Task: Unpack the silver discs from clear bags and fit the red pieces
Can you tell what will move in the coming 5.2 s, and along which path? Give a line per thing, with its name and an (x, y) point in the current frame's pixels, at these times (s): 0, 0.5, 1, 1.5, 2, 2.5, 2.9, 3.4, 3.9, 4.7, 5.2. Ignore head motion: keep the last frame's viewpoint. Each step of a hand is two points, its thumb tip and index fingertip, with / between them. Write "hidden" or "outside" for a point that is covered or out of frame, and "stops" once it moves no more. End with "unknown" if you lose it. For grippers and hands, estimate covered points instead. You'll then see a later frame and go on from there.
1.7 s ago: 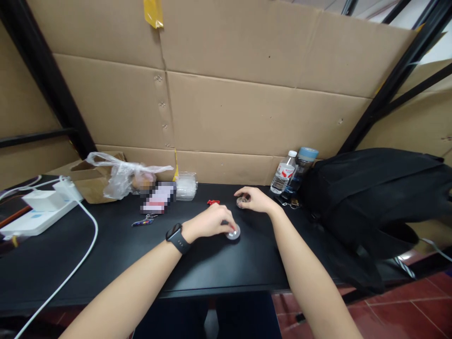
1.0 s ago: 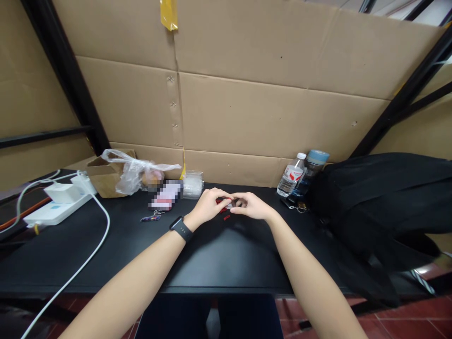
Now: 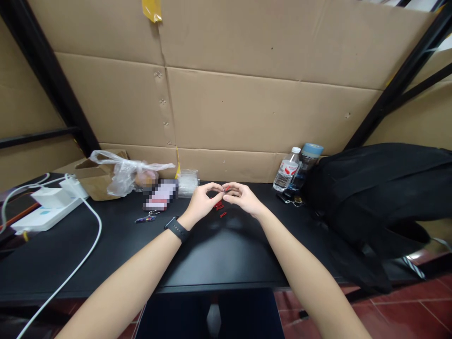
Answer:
silver disc: (226, 190) (241, 191) (243, 200) stops
left hand: (223, 194)/(224, 192) (217, 201)/(219, 203) (224, 212)/(229, 200) (219, 208)/(224, 201) (218, 208)/(224, 199) (217, 208)/(223, 200) (218, 208)/(223, 199) (217, 213)/(219, 193) (205, 214)/(204, 198) (212, 213)/(213, 213) (219, 211)/(221, 212)
right hand: (224, 198)/(223, 189) (241, 199)/(242, 191) (244, 208)/(241, 193) (244, 206)/(240, 196) (246, 204)/(243, 191) (245, 204)/(242, 191) (244, 207)/(242, 195) (243, 210)/(242, 192) (244, 214)/(250, 195) (244, 204)/(242, 195) (244, 204)/(239, 196)

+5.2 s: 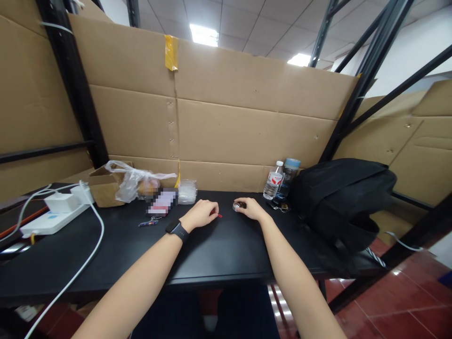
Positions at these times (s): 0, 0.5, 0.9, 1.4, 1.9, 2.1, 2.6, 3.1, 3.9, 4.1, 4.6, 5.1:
silver disc: (237, 206) (233, 196) (220, 195) (220, 196) (219, 198) (221, 200) (222, 209) (226, 224) stops
silver disc: hidden hidden hidden hidden hidden hidden hidden hidden (235, 201) (232, 196) (221, 196) (221, 197)
left hand: (216, 215)/(217, 216) (219, 202)/(220, 202) (217, 197)/(218, 199) (217, 198)/(217, 199) (217, 198)/(218, 199) (218, 198)/(219, 199) (221, 216)/(223, 204) (213, 214)/(215, 213) (217, 208)/(217, 211) (217, 201)/(218, 202) (218, 200)/(218, 191) (218, 200)/(218, 191)
right hand: (238, 209)/(233, 203) (230, 200)/(230, 191) (220, 205)/(222, 194) (220, 205)/(225, 197) (222, 200)/(220, 199) (222, 201)/(223, 204) (227, 206)/(227, 207) (234, 208)/(232, 203) (235, 205)/(234, 198) (230, 201)/(230, 193) (222, 207)/(223, 196) (221, 207)/(224, 200)

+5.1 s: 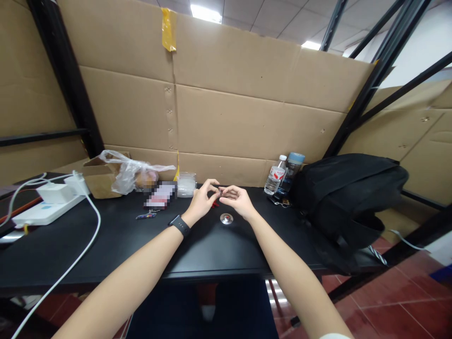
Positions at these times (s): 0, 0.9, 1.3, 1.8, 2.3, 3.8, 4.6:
silver disc: (227, 218) (227, 218) (227, 218) (227, 218) (225, 203) (224, 209) (230, 203)
silver disc: (221, 191) (222, 196) (222, 197) (221, 202) (219, 203) (227, 206) (233, 202)
small clear plastic bag: hidden hidden hidden hidden hidden (182, 190) (205, 215)
left hand: (218, 194)/(218, 185) (218, 195)/(221, 189) (221, 196)/(224, 194) (222, 203)/(221, 202) (215, 201)/(216, 203) (183, 197)/(187, 192) (206, 220)/(208, 224)
right hand: (221, 201)/(225, 195) (223, 197)/(223, 199) (223, 197)/(223, 201) (224, 197)/(224, 200) (225, 205)/(227, 205) (226, 217)/(221, 207) (232, 213)/(227, 202)

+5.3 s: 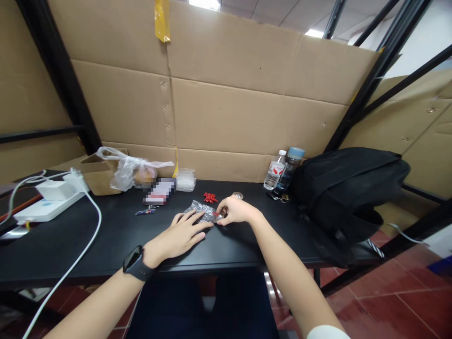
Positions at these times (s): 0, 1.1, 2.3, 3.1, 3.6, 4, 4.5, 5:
silver disc: (222, 213) hidden (207, 214) (205, 211) (210, 197) hidden hidden hidden
silver disc: (224, 212) hidden (208, 213) (206, 210) (211, 196) hidden hidden hidden
small clear plastic bag: (201, 213) (204, 221) (200, 217) (203, 212) (209, 197) (211, 183) stops
left hand: (202, 234)/(212, 225) (196, 242)/(209, 237) (191, 218)/(195, 217) (195, 212)/(196, 213) (203, 200)/(203, 199) (209, 182)/(207, 183) (214, 190)/(214, 191) (218, 199)/(218, 202)
right hand: (220, 223)/(218, 217) (202, 217)/(206, 209) (210, 217)/(205, 214) (209, 216)/(206, 207) (216, 201)/(216, 190) (245, 187)/(245, 180) (236, 200)/(236, 191) (237, 199)/(234, 192)

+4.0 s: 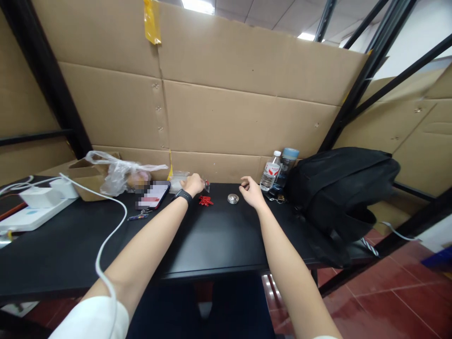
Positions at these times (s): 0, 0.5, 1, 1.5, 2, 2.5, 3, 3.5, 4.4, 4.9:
silver disc: (233, 198) (233, 198) (231, 197) (213, 191) (211, 191) (213, 195) (223, 209) (222, 215) stops
silver disc: hidden hidden hidden hidden hidden hidden hidden (231, 198) (232, 198) (220, 189)
left hand: (203, 185)/(202, 186) (209, 192)/(209, 194) (212, 202)/(213, 204) (210, 195)/(211, 195) (210, 194)/(210, 193) (211, 193)/(212, 193) (205, 206)/(210, 199) (206, 201)/(206, 204) (209, 195)/(210, 196) (210, 193)/(211, 194)
right hand: (240, 188)/(240, 181) (232, 202)/(231, 193) (232, 201)/(230, 194) (213, 200)/(215, 189) (212, 201)/(215, 192) (215, 196)/(216, 200) (226, 202)/(225, 205) (231, 200)/(232, 195) (231, 202)/(232, 193) (218, 198)/(220, 188)

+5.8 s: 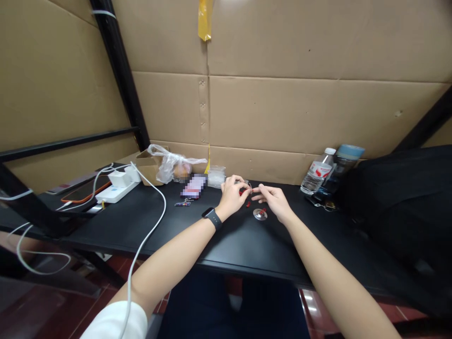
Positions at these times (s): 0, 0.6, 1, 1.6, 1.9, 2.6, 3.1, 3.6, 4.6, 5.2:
silver disc: (260, 214) (260, 214) (260, 214) (256, 206) (258, 193) (260, 190) (271, 193) (273, 193) (268, 190) (253, 206)
silver disc: (253, 191) (254, 193) (249, 199) (251, 196) (253, 192) (258, 191) (269, 194) (270, 193) (267, 191) (250, 207)
small clear plastic bag: hidden hidden hidden hidden hidden hidden hidden (216, 178) (216, 175) (231, 204)
left hand: (250, 190)/(250, 191) (253, 195)/(254, 193) (251, 198)/(250, 198) (248, 194)/(247, 196) (250, 192)/(249, 194) (251, 197)/(250, 192) (251, 207)/(250, 207) (214, 184)/(215, 187) (215, 183)/(214, 184) (229, 224)/(236, 217)
right hand: (258, 187)/(253, 193) (254, 195)/(255, 199) (255, 204)/(256, 202) (261, 206)/(261, 207) (257, 192)/(260, 194) (258, 196)/(257, 184) (268, 199)/(269, 188) (267, 201)/(267, 190) (266, 197)/(267, 187) (246, 220)/(245, 205)

